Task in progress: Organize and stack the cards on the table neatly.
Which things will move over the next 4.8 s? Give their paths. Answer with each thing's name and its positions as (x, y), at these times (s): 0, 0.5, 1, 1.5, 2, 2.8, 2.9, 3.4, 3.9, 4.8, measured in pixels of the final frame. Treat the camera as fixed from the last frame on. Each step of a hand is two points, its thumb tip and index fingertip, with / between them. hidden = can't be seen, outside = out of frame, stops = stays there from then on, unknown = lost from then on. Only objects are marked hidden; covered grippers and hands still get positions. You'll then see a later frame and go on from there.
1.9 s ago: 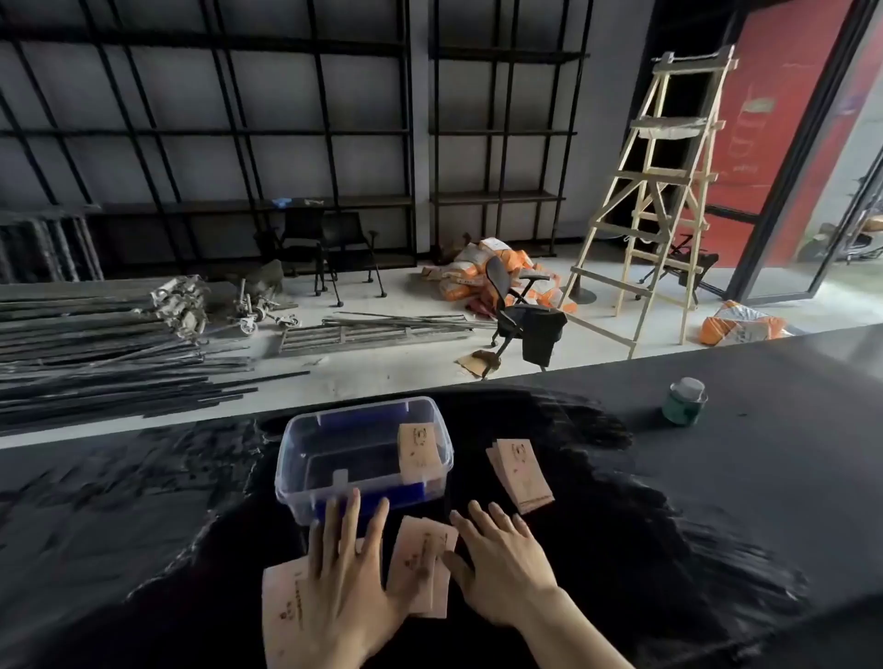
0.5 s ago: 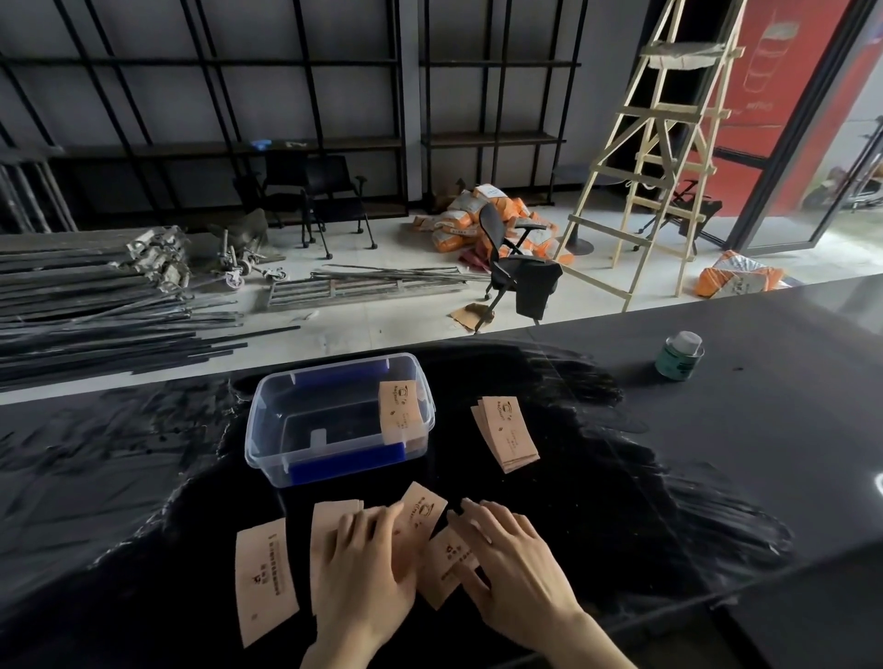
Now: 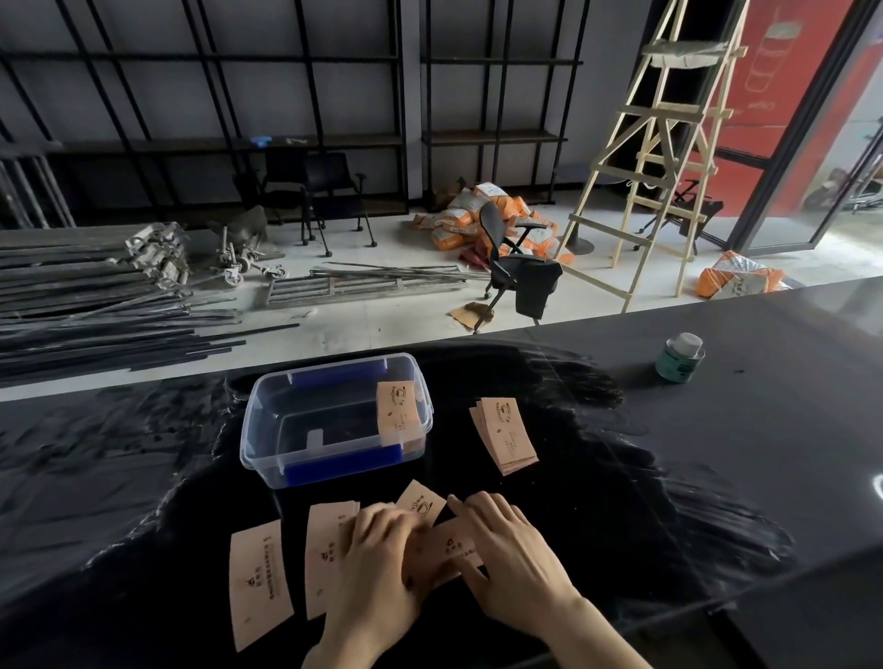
stack of brown cards: (444, 550) (437, 552) (438, 542) (413, 542) (428, 530) (399, 534) (400, 532) (382, 534) (343, 549) (381, 509)
brown printed card: (259, 582) (259, 582) (259, 582) (259, 582) (259, 582) (259, 582) (259, 582) (292, 549) (324, 515) hidden
brown printed cards: (327, 555) (327, 555) (327, 555) (332, 522) (313, 549) (346, 507) (385, 499) hidden hidden hidden
left hand: (444, 565)/(431, 517) (403, 543)/(395, 490) (424, 512)/(444, 494) (355, 530)/(318, 488) (406, 509)/(425, 494) (352, 514)/(347, 481) (365, 504)/(375, 482) (309, 522)/(280, 498) (314, 514)/(322, 483) (373, 520)/(374, 489)
right hand: (455, 562)/(453, 495) (462, 555)/(455, 505) (459, 549)/(455, 481) (436, 550)/(436, 495) (442, 548)/(448, 475) (423, 539)/(424, 486) (423, 540)/(426, 480) (414, 537)/(408, 483) (373, 550)/(366, 491) (381, 525)/(391, 458)

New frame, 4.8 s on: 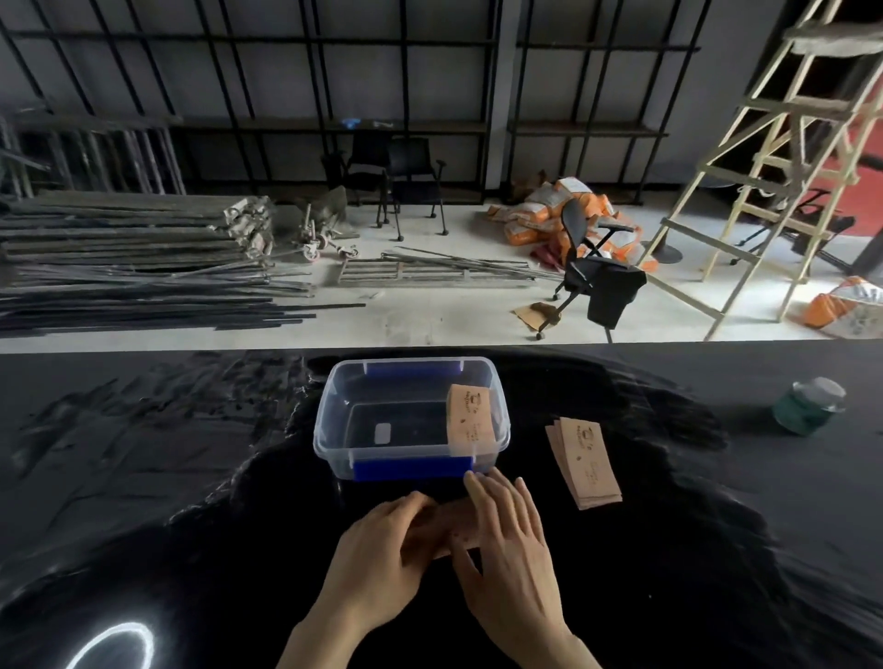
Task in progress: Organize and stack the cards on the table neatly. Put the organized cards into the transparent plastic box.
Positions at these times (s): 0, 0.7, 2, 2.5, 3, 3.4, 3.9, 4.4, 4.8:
stack of brown cards: (448, 526) (594, 450) (445, 503) (452, 497) (459, 491) (451, 509) (417, 516) stops
fanned pile of brown cards: (585, 462) (598, 495) hidden hidden hidden hidden hidden hidden hidden
left hand: (441, 537)/(444, 503) (591, 442)/(569, 443) (440, 535)/(445, 481) unknown
right hand: (447, 543)/(465, 473) (606, 441)/(607, 429) (448, 538)/(439, 487) unknown

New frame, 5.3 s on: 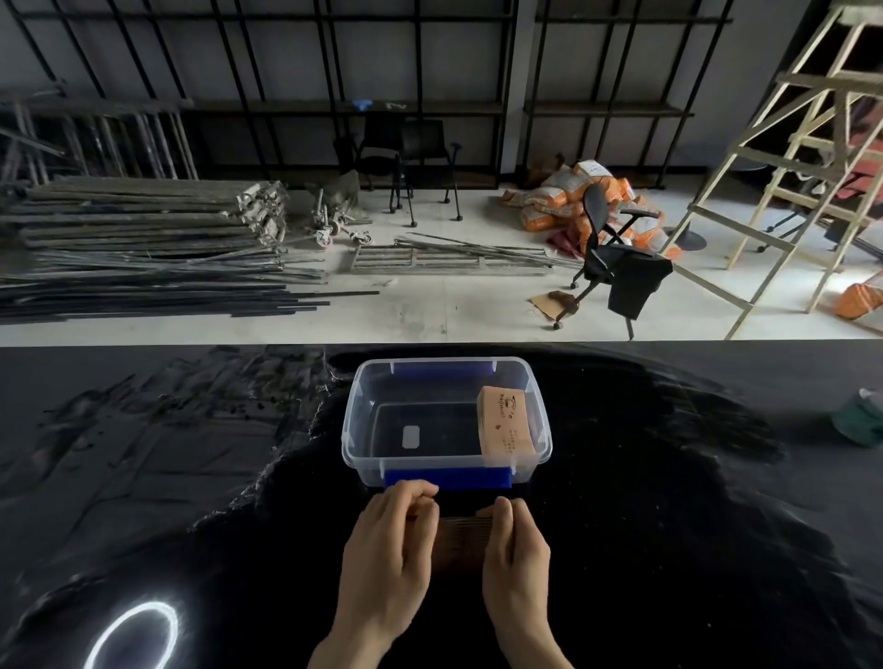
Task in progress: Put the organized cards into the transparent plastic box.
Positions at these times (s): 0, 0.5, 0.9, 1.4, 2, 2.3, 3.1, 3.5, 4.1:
stack of brown cards: (459, 542) (466, 540) (463, 499) (386, 472) (392, 430) (435, 431) (453, 462) stops
left hand: (434, 502)/(442, 493) (454, 563)/(471, 502) (461, 519)/(450, 492) (377, 459)/(376, 455) (384, 412)/(377, 411) (434, 413)/(415, 423) (458, 431)/(432, 445) (460, 437)/(442, 446) (455, 436)/(428, 435)
right hand: (500, 501)/(479, 520) (501, 496)/(476, 517) (475, 513)/(478, 477) (434, 470)/(447, 418) (406, 570)/(418, 499) (570, 447)/(592, 414) (559, 473)/(585, 434) stops

